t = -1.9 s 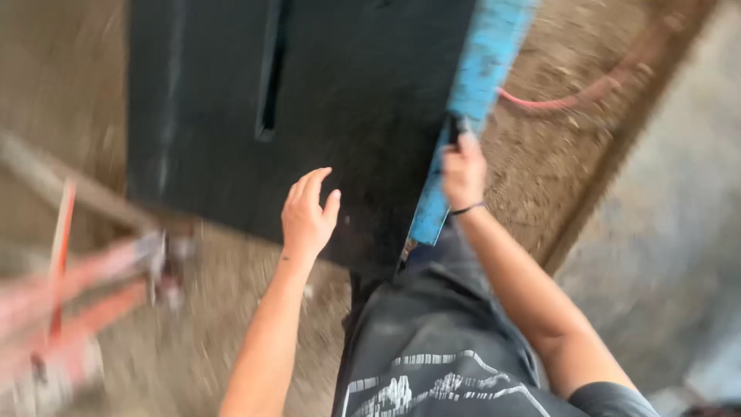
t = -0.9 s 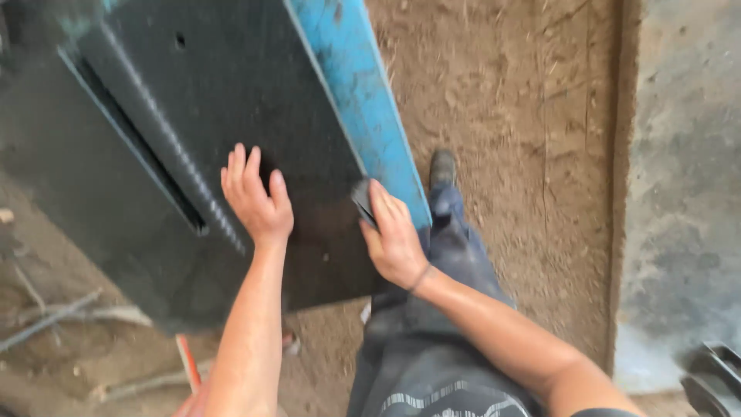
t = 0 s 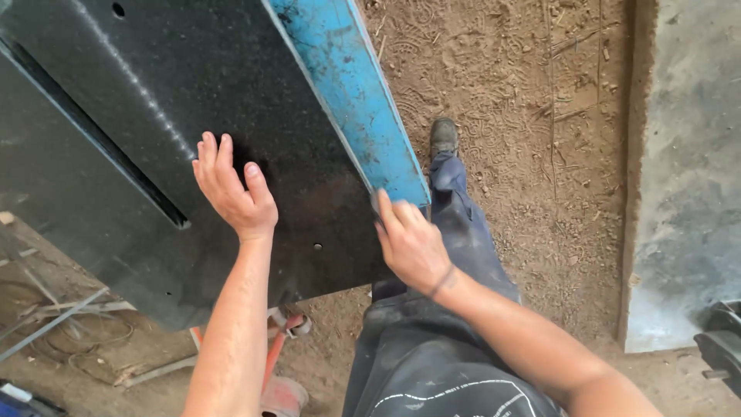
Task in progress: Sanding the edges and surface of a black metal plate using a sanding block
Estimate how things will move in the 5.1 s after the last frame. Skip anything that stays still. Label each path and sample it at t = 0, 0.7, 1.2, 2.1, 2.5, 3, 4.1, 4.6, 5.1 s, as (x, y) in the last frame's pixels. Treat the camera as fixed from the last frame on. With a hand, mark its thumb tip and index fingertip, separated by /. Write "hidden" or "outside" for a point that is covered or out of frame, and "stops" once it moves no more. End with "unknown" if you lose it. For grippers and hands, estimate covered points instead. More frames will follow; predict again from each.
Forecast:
folded dark sandpaper: (376, 205) (350, 159) (326, 118) (374, 215) (391, 236) (385, 227) (382, 216) (381, 204) (361, 184)
right hand: (377, 224)/(379, 193) (326, 140)/(332, 114) (323, 135)/(332, 111) (371, 226)/(376, 194) (385, 253)/(390, 215) (380, 254)/(387, 204) (386, 235)/(380, 193) (384, 224)/(382, 187) (369, 205)/(365, 162)

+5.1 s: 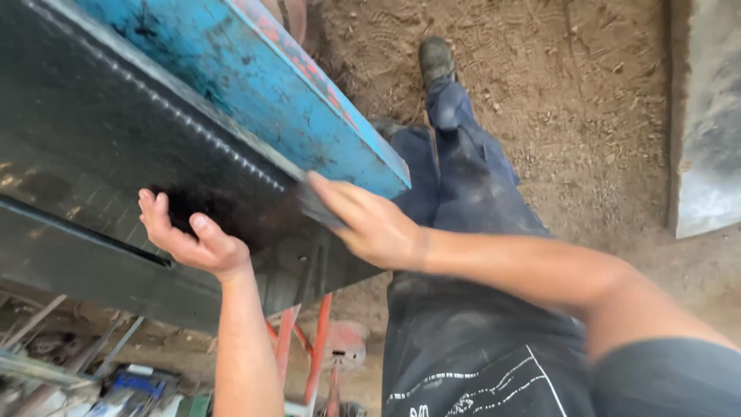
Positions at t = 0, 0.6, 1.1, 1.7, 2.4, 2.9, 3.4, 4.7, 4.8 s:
folded dark sandpaper: (317, 204) (226, 137) (147, 73) (156, 110) outside outside outside outside outside
left hand: (194, 219)/(160, 199) (188, 226)/(160, 200) (185, 229)/(148, 196) (179, 256)/(157, 214) (189, 236)/(169, 212) (199, 228)/(173, 207) (200, 230)/(174, 208) (186, 242)/(165, 210) (186, 240)/(167, 209)
right hand: (334, 223)/(314, 179) (249, 165)/(224, 112) (180, 111)/(133, 49) (168, 134)/(122, 74) outside (16, 44)/outside outside outside outside

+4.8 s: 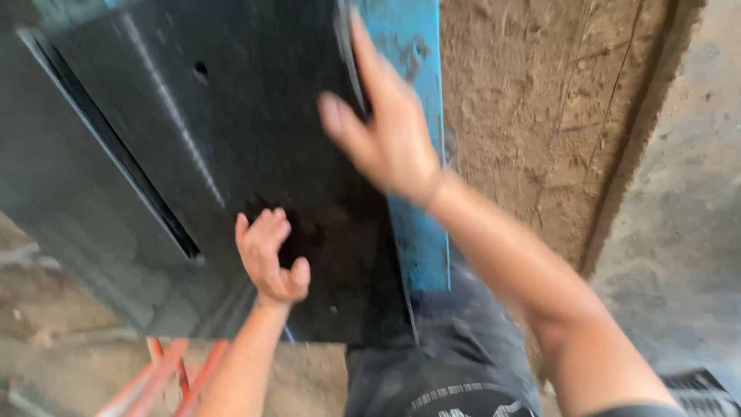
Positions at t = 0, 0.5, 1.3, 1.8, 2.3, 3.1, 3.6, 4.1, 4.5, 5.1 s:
folded dark sandpaper: (351, 64) outside (395, 248) (402, 259) (447, 231) (294, 237) (293, 242) hidden hidden hidden
putty knife with wooden handle: hidden hidden hidden hidden hidden hidden (459, 128) (433, 285) (436, 282) (439, 267)
left hand: (301, 262)/(287, 226) (301, 265)/(287, 227) (317, 258)/(292, 217) (319, 255)/(291, 217) (382, 282)/(379, 261) (275, 228)/(272, 236) (294, 241)/(288, 231) (381, 246)/(354, 197) (387, 248)/(361, 192) (384, 245)/(360, 194)
right hand: (327, 102)/(355, 18) (287, 21)/outside (382, 282)/(395, 218) (403, 278)/(398, 232) (435, 241)/(435, 242) outside (455, 139)/(453, 102) (443, 308)/(431, 279) (449, 303)/(433, 275) (452, 285)/(432, 256)

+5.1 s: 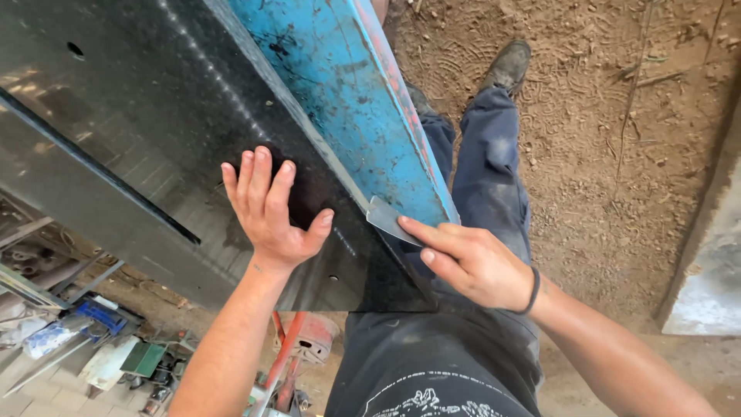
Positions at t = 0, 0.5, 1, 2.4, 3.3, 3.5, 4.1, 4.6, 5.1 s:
putty knife with wooden handle: (410, 233) (408, 236) (405, 231) (387, 219) (386, 217) (387, 221) (388, 211) (348, 161) (327, 135)
left hand: (334, 218)/(291, 163) (330, 221)/(292, 169) (326, 222)/(291, 169) (325, 222)/(292, 169) (322, 224)/(293, 175) (321, 225)/(294, 175) (323, 221)/(294, 174) (319, 219)/(292, 173) (317, 221)/(291, 173)
right hand: (427, 252)/(400, 220) (432, 256)/(402, 224) (428, 252)/(398, 219) (404, 246)/(384, 205) (404, 242)/(384, 202) (403, 245)/(380, 206) (408, 233)/(379, 196) (372, 187)/(344, 145) (356, 164)/(326, 119)

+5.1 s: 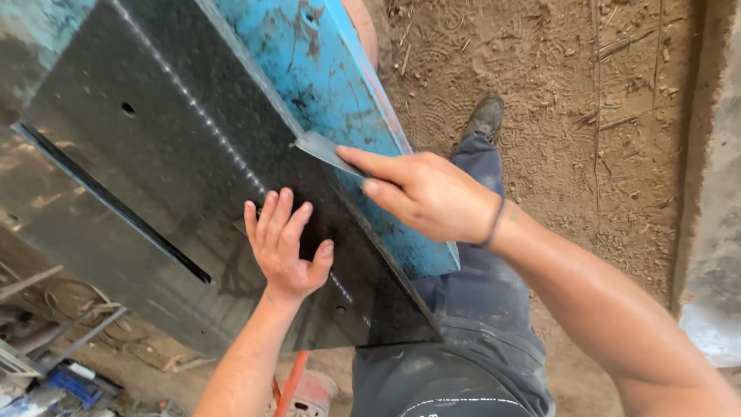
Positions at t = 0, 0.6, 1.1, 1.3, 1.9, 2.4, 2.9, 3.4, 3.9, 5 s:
folded dark sandpaper: hidden (262, 233) (262, 233) (262, 233) (262, 233) (262, 233) (262, 233) (374, 277) (408, 262) (404, 265)
putty knife with wooden handle: (345, 164) (250, 28) outside (253, 14) outside outside hidden hidden hidden hidden
left hand: (332, 245)/(308, 204) (324, 245)/(308, 208) (321, 245)/(311, 210) (322, 244)/(312, 212) (322, 243)/(312, 210) (331, 239)/(315, 212) (322, 275)/(249, 254) (394, 305)/(379, 282) (412, 292)/(399, 271) (248, 241)/(221, 207)
right hand: (371, 186)/(343, 152) (275, 51)/(239, 16) (258, 15)/outside (278, 33)/(251, 14) outside outside unknown

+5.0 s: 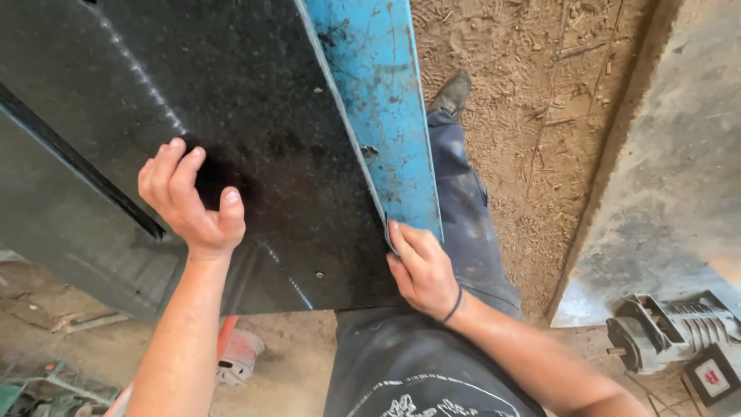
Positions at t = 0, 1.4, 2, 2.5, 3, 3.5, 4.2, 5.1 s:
folded dark sandpaper: (389, 234) (390, 252) (373, 205) (342, 54) (337, 28) outside outside outside
left hand: (237, 195)/(200, 151) (236, 194)/(201, 154) (236, 198)/(198, 154) (221, 198)/(200, 160) (213, 197)/(194, 160) (217, 199)/(200, 162) (215, 207)/(205, 167) (218, 205)/(202, 167)
right hand: (388, 250)/(390, 223) (396, 270)/(397, 240) (376, 219)/(373, 192) (310, 49)/(315, 22) unknown

